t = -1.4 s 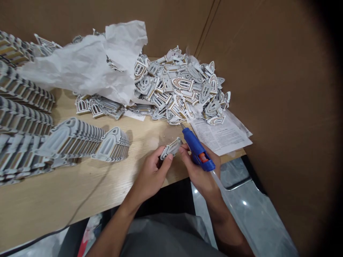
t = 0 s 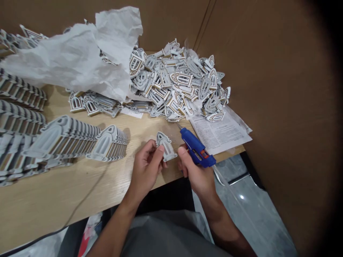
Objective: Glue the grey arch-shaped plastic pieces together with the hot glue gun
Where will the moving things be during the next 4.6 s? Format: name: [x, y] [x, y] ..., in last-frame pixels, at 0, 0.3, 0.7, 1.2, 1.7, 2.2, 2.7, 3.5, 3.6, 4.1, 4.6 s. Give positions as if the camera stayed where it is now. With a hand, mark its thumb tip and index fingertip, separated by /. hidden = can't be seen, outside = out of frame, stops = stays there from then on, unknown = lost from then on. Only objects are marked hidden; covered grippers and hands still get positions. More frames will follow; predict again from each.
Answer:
blue hot glue gun: [197, 148] [203, 157] [193, 157] [197, 154] [201, 143] [205, 140] [209, 142] [197, 153] stops
grey arch-shaped plastic piece: [166, 146] [164, 146] [165, 146] [166, 146] [180, 161] [178, 155] [177, 163] [162, 146] stops
left hand: [167, 144]/[162, 157] [168, 148]/[160, 156] [171, 151]/[160, 156] [170, 151]/[162, 157] [179, 158]/[177, 164] [175, 173]/[171, 192] [174, 153]/[179, 175] [159, 143]/[167, 147] [159, 143]/[167, 147] [160, 146]/[167, 149] [160, 146]/[168, 151]
right hand: [178, 148]/[179, 154] [192, 163]/[186, 168] [182, 163]/[182, 168] [187, 156]/[182, 164] [178, 147]/[189, 154] [183, 142]/[194, 148] [184, 150]/[193, 152] [203, 162]/[184, 166] [200, 161]/[183, 166] [195, 161]/[183, 166] [193, 163]/[191, 174]

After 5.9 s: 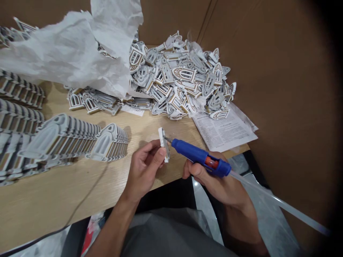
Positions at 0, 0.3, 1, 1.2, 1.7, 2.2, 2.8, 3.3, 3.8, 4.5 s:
blue hot glue gun: [200, 158] [213, 155] [201, 165] [202, 164] [201, 165] [202, 165] [201, 164] [202, 165] [201, 157] [204, 140]
grey arch-shaped plastic piece: [164, 145] [161, 142] [164, 147] [165, 148] [165, 148] [166, 148] [166, 148] [167, 148] [170, 148] [173, 155]
left hand: [167, 148]/[168, 144] [161, 142]/[168, 147] [162, 145]/[167, 151] [163, 146]/[167, 150] [163, 146]/[165, 152] [163, 147]/[166, 153] [163, 147]/[167, 150] [165, 148]/[168, 152] [168, 151]/[169, 154] [169, 150]/[173, 160]
right hand: [186, 167]/[188, 175] [200, 168]/[190, 165] [202, 176]/[193, 177] [200, 176]/[195, 178] [197, 178]/[198, 180] [198, 175]/[197, 179] [199, 175]/[196, 178] [199, 174]/[197, 179] [202, 161]/[201, 178] [176, 147]/[189, 152]

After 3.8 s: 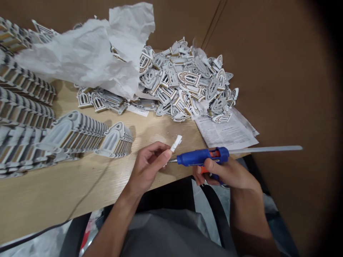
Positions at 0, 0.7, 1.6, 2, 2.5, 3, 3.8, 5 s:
blue hot glue gun: [203, 158] [206, 141] [199, 146] [202, 144] [200, 144] [204, 141] [202, 109] [234, 123]
grey arch-shaped plastic piece: [173, 148] [176, 156] [101, 142] [106, 140] stops
left hand: [172, 151]/[172, 154] [173, 149]/[176, 160] [108, 159]/[97, 145] [109, 148]/[101, 140] [116, 152]/[88, 135] [156, 150]/[155, 138] [154, 147]/[157, 150] [164, 149]/[165, 153]
right hand: [205, 160]/[203, 179] [179, 147]/[192, 153] [181, 144]/[181, 156] [185, 143]/[185, 153] [184, 145]/[183, 149] [183, 143]/[190, 146] [186, 114]/[196, 111] [203, 121]/[208, 124]

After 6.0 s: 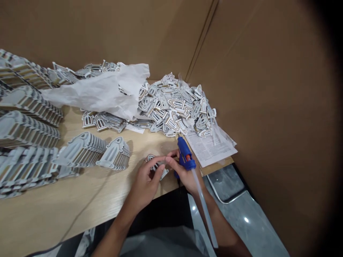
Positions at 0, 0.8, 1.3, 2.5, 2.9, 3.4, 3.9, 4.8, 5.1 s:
blue hot glue gun: [185, 154] [190, 158] [177, 162] [188, 160] [181, 167] [176, 168] [175, 167] [168, 178] [188, 167]
grey arch-shaped plastic piece: [158, 166] [158, 162] [158, 163] [153, 160] stops
left hand: [165, 164]/[168, 161] [163, 163]/[163, 162] [165, 170]/[168, 161] [159, 158]/[161, 158] [159, 164]/[160, 154] [161, 163]/[162, 157] [160, 162]/[162, 157] [162, 162]/[161, 154] [162, 160]/[153, 160]
right hand: [166, 157]/[170, 157] [168, 162]/[179, 162] [161, 166]/[166, 161] [176, 162]/[171, 163] [173, 172]/[170, 176] [164, 174]/[171, 180] [162, 177]/[170, 181] [160, 180]/[164, 180] [173, 171]/[175, 166]

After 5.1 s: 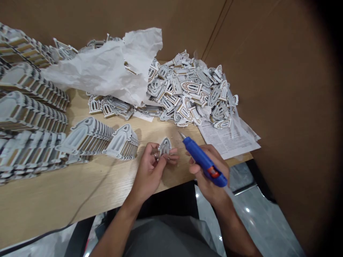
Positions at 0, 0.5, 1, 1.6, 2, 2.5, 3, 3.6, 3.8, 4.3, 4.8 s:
blue hot glue gun: [204, 161] [205, 164] [199, 165] [196, 167] [188, 172] [205, 154] [206, 149] [201, 150] stops
grey arch-shaped plastic piece: [163, 149] [168, 158] [168, 159] [167, 157] [165, 154] [173, 163] [129, 162] [112, 142] stops
left hand: [173, 151]/[163, 151] [169, 150]/[167, 158] [171, 152]/[169, 160] [169, 152]/[168, 158] [172, 151]/[167, 158] [176, 164]/[169, 152] [135, 172]/[124, 160] [115, 148]/[103, 142] [116, 148]/[103, 142] [117, 152]/[99, 144] [119, 154]/[108, 148]
right hand: [187, 165]/[188, 159] [197, 171]/[192, 173] [188, 172]/[192, 174] [181, 175]/[199, 177] [173, 177]/[182, 173] [184, 155]/[190, 161] [185, 153]/[181, 158] [184, 151]/[183, 158] stops

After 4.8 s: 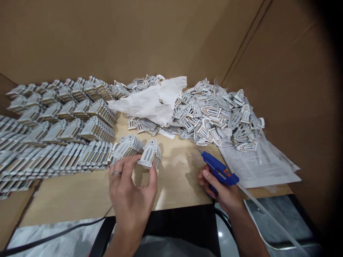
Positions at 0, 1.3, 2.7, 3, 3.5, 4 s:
short stack of grey arch pieces: [116, 158] [116, 158] [116, 158] [116, 158] [116, 159] [115, 174]
left hand: [149, 163]/[143, 158] [155, 169]/[140, 155] [123, 173]/[119, 170] [119, 169]/[110, 168] [123, 168]/[117, 170] [120, 181]/[115, 185]
right hand: [202, 169]/[202, 175] [196, 171]/[199, 175] stops

